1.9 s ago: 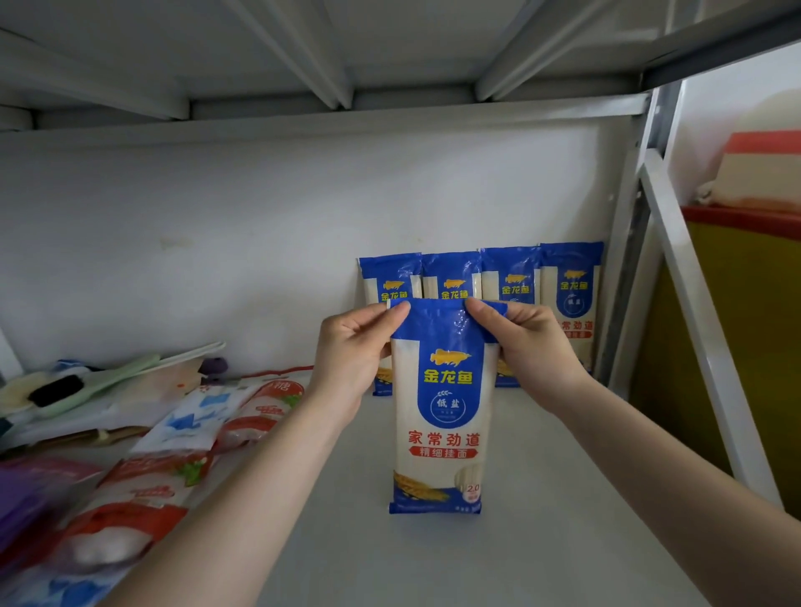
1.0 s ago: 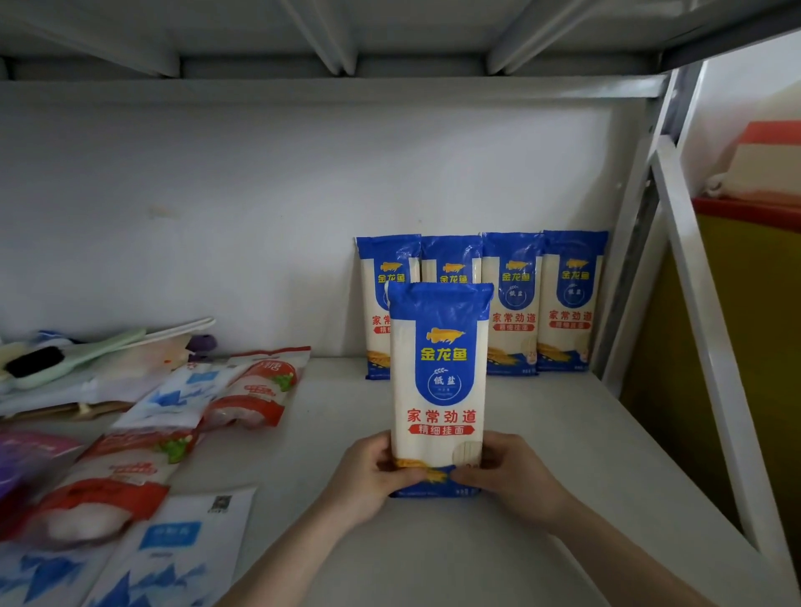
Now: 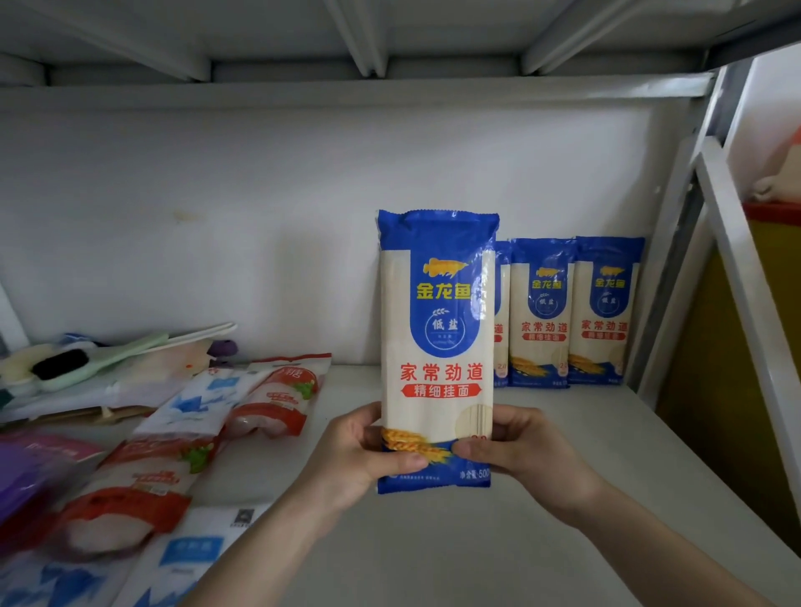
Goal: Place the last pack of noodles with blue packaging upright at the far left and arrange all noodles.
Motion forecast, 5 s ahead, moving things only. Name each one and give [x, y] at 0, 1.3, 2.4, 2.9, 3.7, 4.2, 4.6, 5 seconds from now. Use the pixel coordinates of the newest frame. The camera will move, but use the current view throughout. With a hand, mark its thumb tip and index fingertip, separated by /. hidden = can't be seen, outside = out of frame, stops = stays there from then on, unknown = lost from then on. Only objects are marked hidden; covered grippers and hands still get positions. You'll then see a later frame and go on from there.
blue and white noodle pack: [437, 352] [357, 315] stops
left hand: [428, 475]/[421, 418] [343, 377]/[341, 355] [349, 383]/[327, 355] stops
right hand: [457, 448]/[443, 414] [363, 375]/[368, 364] [368, 245]/[368, 233] [373, 236]/[372, 231] [373, 230]/[366, 230] [337, 234]/[339, 236] [344, 241]/[348, 241] [356, 235]/[355, 236]

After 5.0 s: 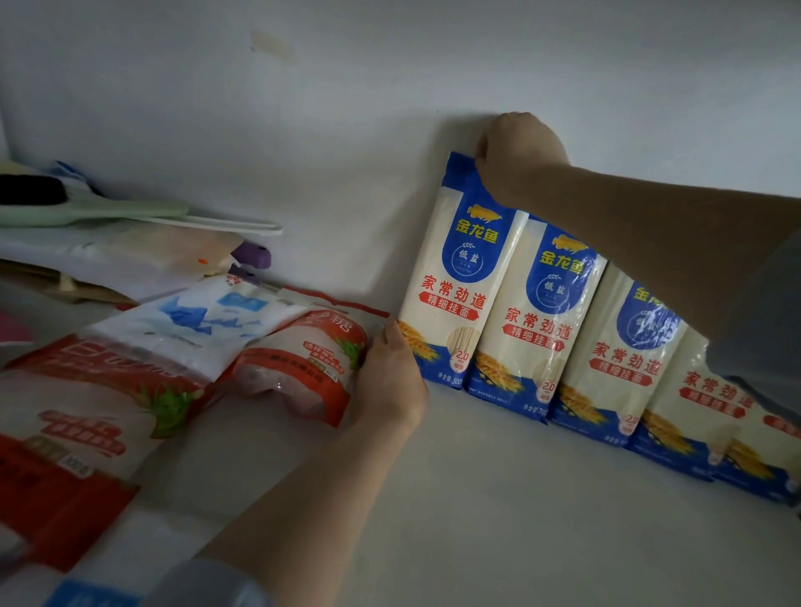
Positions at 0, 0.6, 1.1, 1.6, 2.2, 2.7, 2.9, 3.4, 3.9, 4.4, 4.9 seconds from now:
left hand: [413, 360]/[395, 315] [462, 361]/[440, 270] [532, 181]/[537, 158] [541, 176]/[531, 180] [482, 272]/[450, 206] [469, 388]/[395, 308] [466, 385]/[395, 299] [461, 379]/[400, 294] [467, 377]/[413, 284] [467, 364]/[498, 245] [531, 374]/[576, 252]
right hand: [503, 158]/[497, 160] [609, 367]/[630, 304] [601, 403]/[636, 327] [618, 444]/[653, 367] [601, 423]/[638, 346] [594, 202]/[596, 173] [585, 193]/[581, 181] [605, 194]/[590, 182] [601, 343]/[647, 265] [570, 429]/[610, 331] [579, 417]/[632, 308]

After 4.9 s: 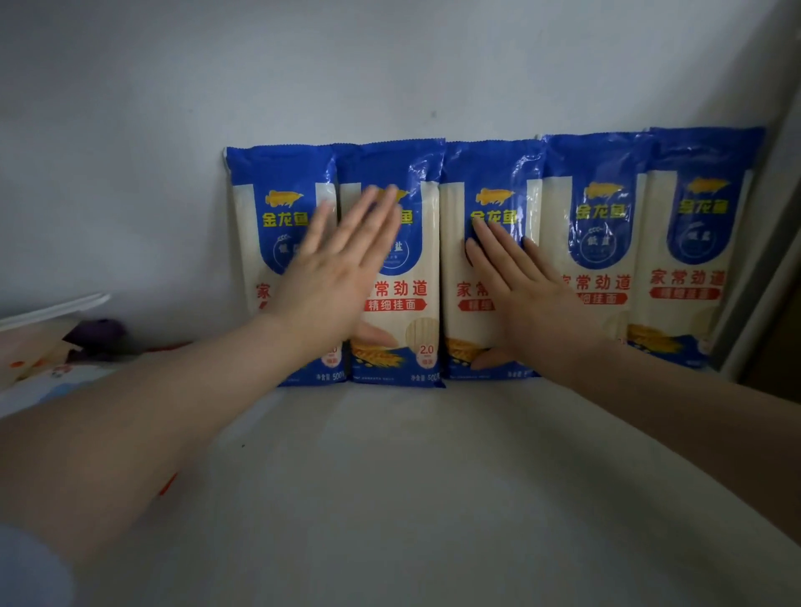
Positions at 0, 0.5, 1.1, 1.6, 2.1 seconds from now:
left hand: [400, 344]/[387, 204] [455, 318]/[435, 166] [520, 320]/[521, 170] [536, 349]/[540, 212] [573, 354]/[579, 230]
right hand: [473, 366]/[475, 238] [471, 344]/[485, 205] [528, 314]/[563, 160] [587, 344]/[626, 206] [624, 358]/[655, 220]

